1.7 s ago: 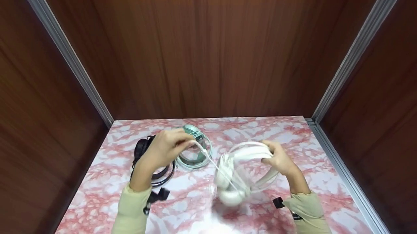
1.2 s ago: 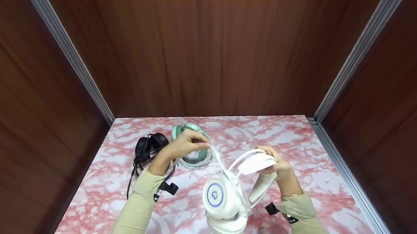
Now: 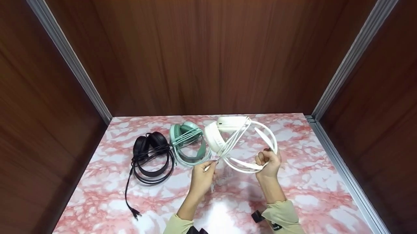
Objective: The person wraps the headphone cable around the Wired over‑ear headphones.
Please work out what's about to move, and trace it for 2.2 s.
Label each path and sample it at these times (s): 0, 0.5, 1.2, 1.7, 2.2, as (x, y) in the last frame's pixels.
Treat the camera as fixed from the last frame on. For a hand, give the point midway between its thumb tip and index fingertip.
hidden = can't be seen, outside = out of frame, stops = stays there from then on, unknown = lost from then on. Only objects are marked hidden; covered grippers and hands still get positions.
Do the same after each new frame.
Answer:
white over-ear headphones with cable: (238, 142) (235, 146) (235, 137) (232, 133) (231, 137)
left hand: (220, 161) (221, 153) (219, 137) (220, 126) (221, 129)
right hand: (270, 152) (257, 160) (248, 153) (256, 150) (247, 160)

